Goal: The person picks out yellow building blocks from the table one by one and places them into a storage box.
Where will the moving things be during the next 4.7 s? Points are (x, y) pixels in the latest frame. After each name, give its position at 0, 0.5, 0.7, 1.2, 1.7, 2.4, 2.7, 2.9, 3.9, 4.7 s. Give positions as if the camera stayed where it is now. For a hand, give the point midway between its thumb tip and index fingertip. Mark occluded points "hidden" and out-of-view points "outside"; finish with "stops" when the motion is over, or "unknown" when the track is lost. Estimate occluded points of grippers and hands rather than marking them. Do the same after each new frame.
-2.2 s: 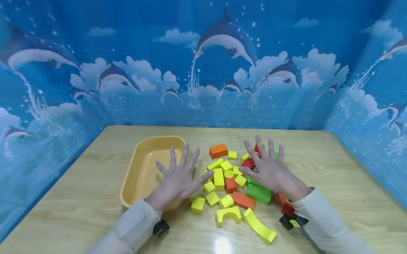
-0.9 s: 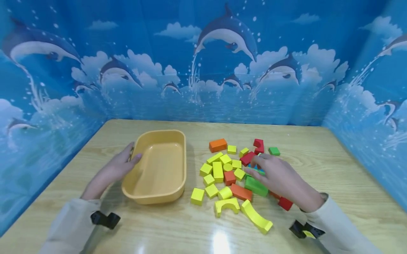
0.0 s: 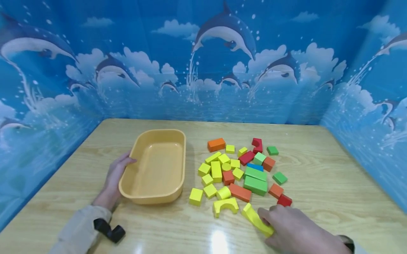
long curved yellow block: (257, 221) (256, 215) (253, 211) (196, 181) (161, 178) (154, 190) stops
small flat yellow block: (243, 151) (243, 151) (243, 151) (243, 151) (243, 151) (243, 151) (243, 151) hidden hidden (165, 168)
right hand: (261, 236) (261, 225) (258, 221) (203, 191) (168, 186) (161, 192) (189, 159) (219, 150) (232, 153) (163, 171)

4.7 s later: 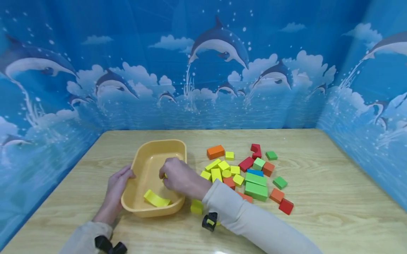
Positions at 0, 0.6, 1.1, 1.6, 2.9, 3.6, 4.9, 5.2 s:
small flat yellow block: (165, 176) (163, 183) (161, 190) stops
yellow arch block: (225, 211) (225, 211) (225, 211) (223, 211) (196, 188) (160, 176) (162, 180) (162, 180)
right hand: (163, 179) (158, 194) (191, 176) (222, 214) (201, 191) (163, 176) (213, 202) (221, 207)

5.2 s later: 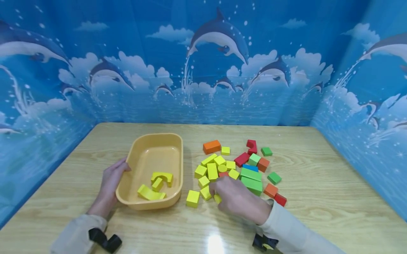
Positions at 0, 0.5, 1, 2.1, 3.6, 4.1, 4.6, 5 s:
yellow cylinder block: (218, 197) (203, 185) (162, 186) (171, 186) stops
small flat yellow block: (231, 165) (231, 165) (231, 165) hidden (203, 156) (163, 173) stops
right hand: (217, 202) (200, 188) (162, 186) (202, 161) (196, 160) (163, 176) (158, 178) (158, 178)

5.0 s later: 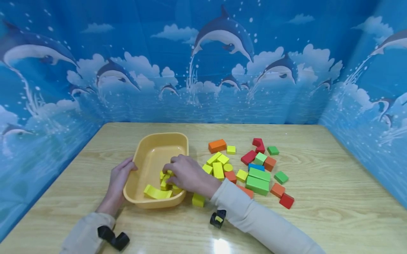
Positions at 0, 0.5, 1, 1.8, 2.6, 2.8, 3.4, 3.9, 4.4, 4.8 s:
yellow cylinder block: (228, 168) (228, 168) (228, 167) (227, 166) (213, 155) (195, 156) (154, 182) (149, 185) (142, 184) (142, 184)
right hand: (164, 178) (178, 166) (220, 164) (223, 168) (209, 158) (193, 158) (152, 180) (152, 183) (166, 174) (202, 169)

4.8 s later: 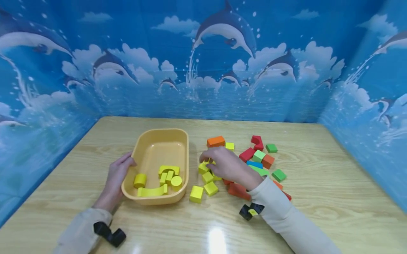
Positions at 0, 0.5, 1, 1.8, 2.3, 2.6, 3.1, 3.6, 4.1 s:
yellow cube block: (196, 194) (196, 194) (196, 197) (151, 185) (149, 181) (149, 182) (153, 181) stops
right hand: (201, 166) (195, 198) (191, 198) (145, 186) (144, 182) (146, 180) (154, 168) (212, 145) (225, 153)

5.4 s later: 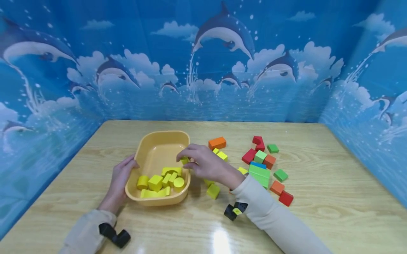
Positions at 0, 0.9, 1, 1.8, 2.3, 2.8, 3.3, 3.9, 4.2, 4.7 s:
small flat yellow block: (185, 160) (181, 171) stops
yellow cube block: hidden hidden hidden (221, 158) (221, 156) (211, 149) (160, 166) (146, 173) (148, 171) (155, 166)
right hand: (180, 165) (181, 167) (184, 163) (220, 160) (219, 160) (205, 151) (156, 167) (147, 175) (153, 176) (199, 163)

